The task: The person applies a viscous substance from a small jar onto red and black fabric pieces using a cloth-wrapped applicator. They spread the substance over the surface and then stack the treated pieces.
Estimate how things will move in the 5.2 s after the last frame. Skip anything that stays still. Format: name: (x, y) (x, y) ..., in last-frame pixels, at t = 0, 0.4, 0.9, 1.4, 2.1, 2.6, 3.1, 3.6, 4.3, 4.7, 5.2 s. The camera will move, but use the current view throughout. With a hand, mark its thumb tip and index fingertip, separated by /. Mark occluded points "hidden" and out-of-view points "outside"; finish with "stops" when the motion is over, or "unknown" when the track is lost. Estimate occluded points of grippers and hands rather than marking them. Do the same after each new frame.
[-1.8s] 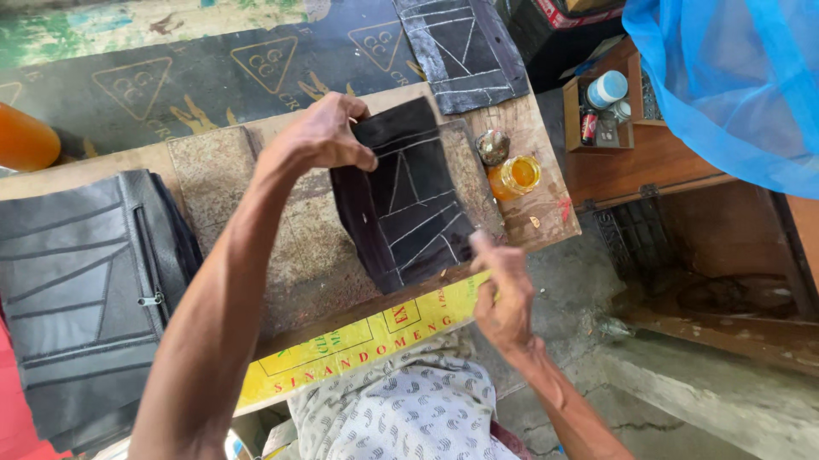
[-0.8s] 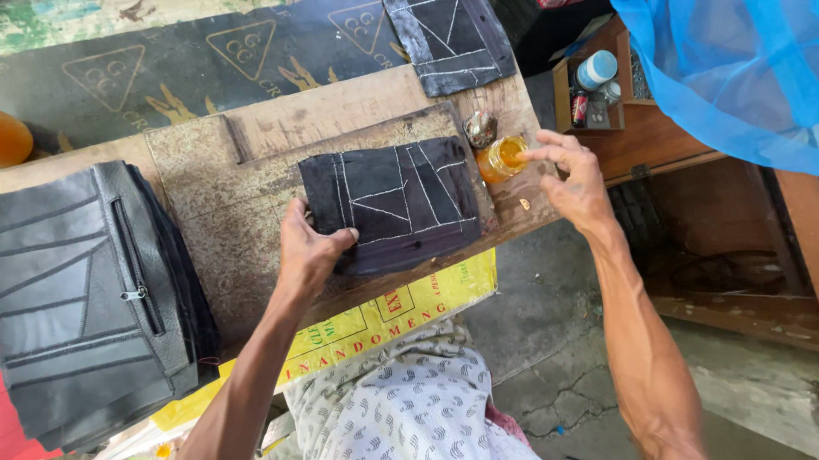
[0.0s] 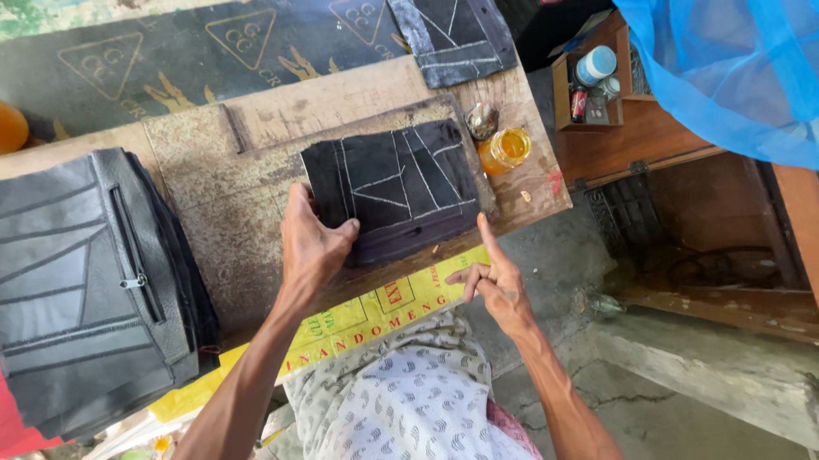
right hand: (480, 284)/(482, 219) (465, 286)/(467, 220) (439, 301)/(439, 240) (421, 302)/(422, 242) (391, 312)/(361, 248) (457, 286)/(443, 234) (455, 288)/(435, 235) (464, 289)/(454, 228) (505, 277)/(486, 217) (502, 273)/(487, 213) (504, 260)/(472, 209)

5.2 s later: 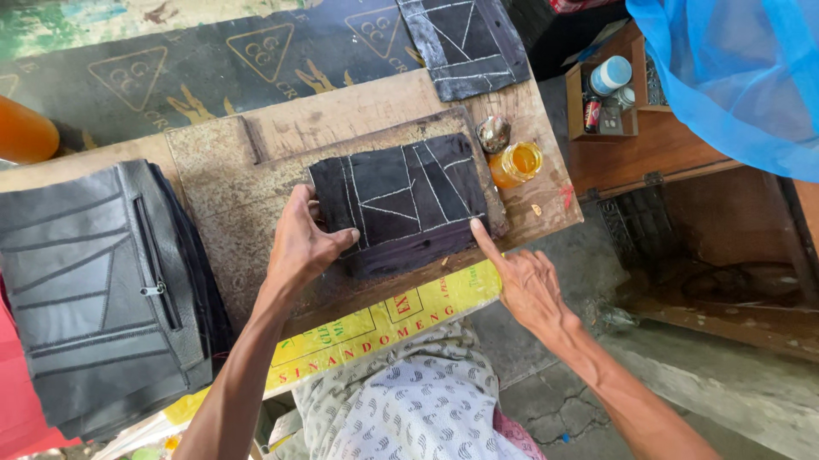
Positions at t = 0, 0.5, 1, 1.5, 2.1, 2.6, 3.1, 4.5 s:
black patchwork leather panel with zipper: (399, 206) (408, 203) (348, 15) (350, 65) (353, 54) stops
black patchwork leather panel with zipper: (97, 296) (97, 296) (97, 296) (97, 296) (97, 296) (108, 292) (346, 240) (417, 195)
left hand: (358, 229)/(328, 194) (375, 176)/(374, 152) (323, 45)/(293, 13) (318, 87)/(302, 64) (199, 142)/(164, 110) (76, 258)/outside (236, 275)/(200, 274) (389, 231)/(385, 188)
right hand: (510, 274)/(479, 223) (521, 278)/(490, 235) (535, 240)/(547, 186) (518, 251)/(527, 199) (522, 247)/(529, 194) (519, 248)/(527, 193) (494, 237)/(510, 183) (545, 191)/(520, 167)

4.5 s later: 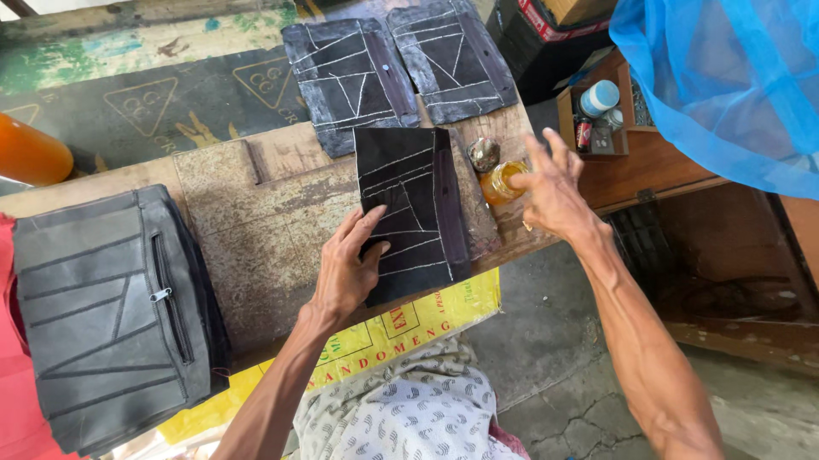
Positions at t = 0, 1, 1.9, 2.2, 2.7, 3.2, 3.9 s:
left hand: (385, 246)/(380, 206) (403, 240)/(384, 190) (395, 233)/(385, 191) (394, 235)/(383, 193) (392, 234)/(382, 192) (392, 233)/(380, 193) (377, 160)/(370, 114)
right hand: (538, 207)/(513, 184) (483, 314)/(491, 254) (449, 319)/(444, 263) (468, 310)/(464, 248) (451, 311)/(434, 269) (427, 341)/(395, 288) (498, 302)/(488, 243)

